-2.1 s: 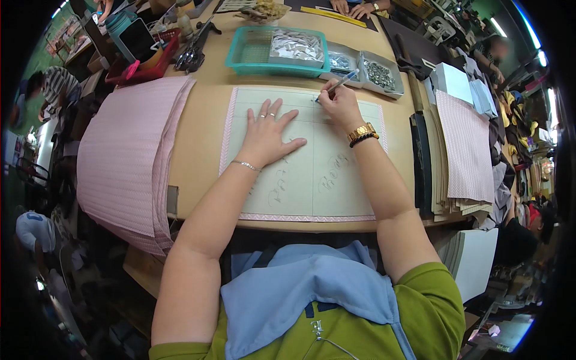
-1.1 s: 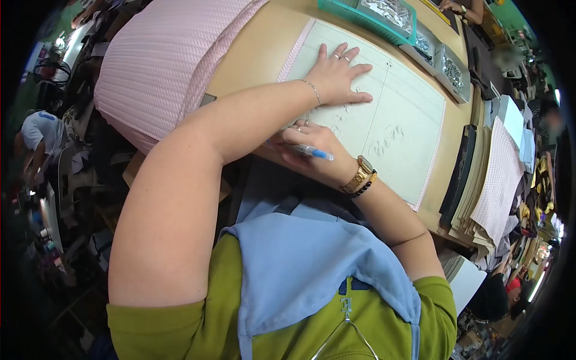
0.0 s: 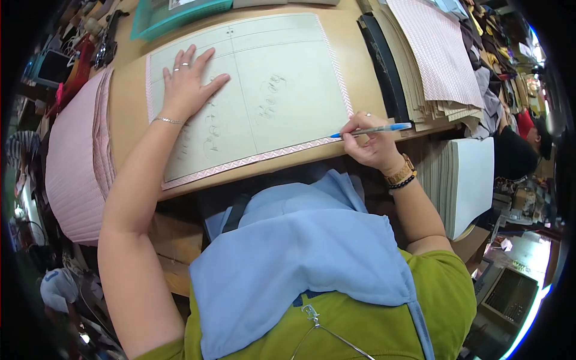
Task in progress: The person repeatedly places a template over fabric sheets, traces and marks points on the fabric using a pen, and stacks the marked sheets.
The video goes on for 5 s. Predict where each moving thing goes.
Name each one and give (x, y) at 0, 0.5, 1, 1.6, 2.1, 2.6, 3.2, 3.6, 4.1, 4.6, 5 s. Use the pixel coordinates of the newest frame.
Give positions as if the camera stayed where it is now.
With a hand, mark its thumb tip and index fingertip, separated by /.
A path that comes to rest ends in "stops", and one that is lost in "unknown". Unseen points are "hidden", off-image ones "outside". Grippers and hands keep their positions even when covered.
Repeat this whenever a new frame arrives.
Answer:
blue ballpoint pen: (371, 130) (377, 128) (371, 123) (342, 113) (337, 87) (380, 34) (452, 70) (461, 84) (461, 68) (401, 81) (473, 100)
pale green cardboard template: (243, 94) (243, 94) (243, 94) (233, 91) (188, 105) (142, 96) (140, 81) (147, 79) (152, 80) (228, 74) outside
pink woven fabric sheet: (244, 97) (244, 97) (244, 97) (244, 97) (276, 76) (300, 73) (433, 56) (435, 57) (430, 49) (447, 43) (447, 43)
pink woven fabric sheet: (76, 162) (76, 162) (76, 162) (76, 162) (76, 162) (76, 162) (76, 162) (76, 162) (76, 162) (76, 162) (68, 181)
left hand: (226, 79)/(209, 51) (224, 79)/(209, 51) (203, 79)/(177, 58) (136, 102)/(137, 96) (90, 174)/(97, 153) (76, 189)/(83, 167) (65, 185)/(69, 162) (60, 188)/(68, 160) (66, 186)/(69, 159) (95, 139)/(101, 114) (93, 135)/(79, 135)
right hand: (348, 134)/(347, 133) (355, 134)/(358, 131) (352, 114)/(352, 103) (329, 115)/(334, 102) (324, 87)/(336, 81) (385, 34)/(378, 29) (445, 58)/(455, 61) (451, 71)/(459, 76) (452, 59)/(469, 62) (361, 63)/(355, 48) (454, 57)/(445, 40)

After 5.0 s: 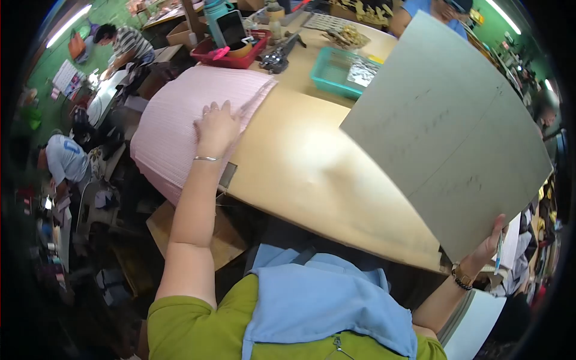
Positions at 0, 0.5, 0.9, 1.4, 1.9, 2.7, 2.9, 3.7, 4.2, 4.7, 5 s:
blue ballpoint pen: (499, 252) (507, 269) (502, 265) (500, 259) (504, 269) (503, 277) (503, 278) (507, 303) (506, 317) (503, 298) (470, 231)
pale green cardboard template: (450, 135) (497, 164) (483, 168) (470, 167) (487, 182) (490, 179) (488, 180) (519, 204) (514, 192) (492, 182) (386, 180)
pink woven fabric sheet: (189, 121) (343, 165) (362, 178) (361, 178) (359, 181) (359, 181) (361, 180) (341, 148) (344, 189) (356, 183) (355, 184)
left hand: (238, 115)/(224, 102) (322, 217)/(340, 204) (347, 237)/(364, 224) (350, 237)/(367, 223) (322, 191)/(324, 164) (367, 157)/(370, 118) (367, 156)/(376, 111) (288, 156)/(291, 153) (318, 226)/(321, 208) (327, 188)/(325, 158) (308, 139)/(305, 123)
right hand: (500, 219)/(500, 205) (519, 241)/(520, 229) (511, 235)/(513, 224) (505, 225)/(506, 214) (512, 236)/(513, 224) (517, 243)/(520, 233) (518, 245)/(520, 236) (526, 274)/(529, 264) (528, 286)/(533, 274) (519, 261)/(520, 249) (458, 208)/(458, 201)

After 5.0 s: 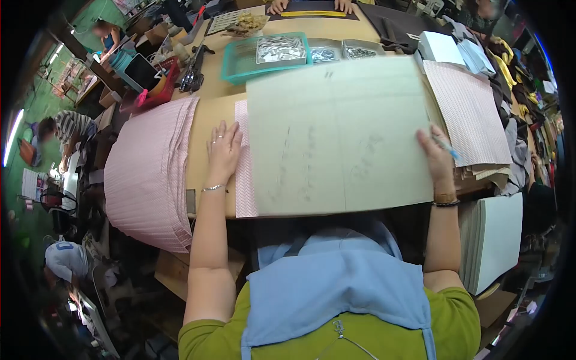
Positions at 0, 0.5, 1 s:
blue ballpoint pen: (445, 147) (395, 129) (383, 117)
pale green cardboard template: (337, 137) (317, 148) (320, 148)
left hand: (244, 136)/(236, 122) (256, 134)/(238, 114) (252, 135)/(238, 113)
right hand: (419, 130)/(417, 123) (376, 130)/(386, 109) (367, 124)/(374, 107)

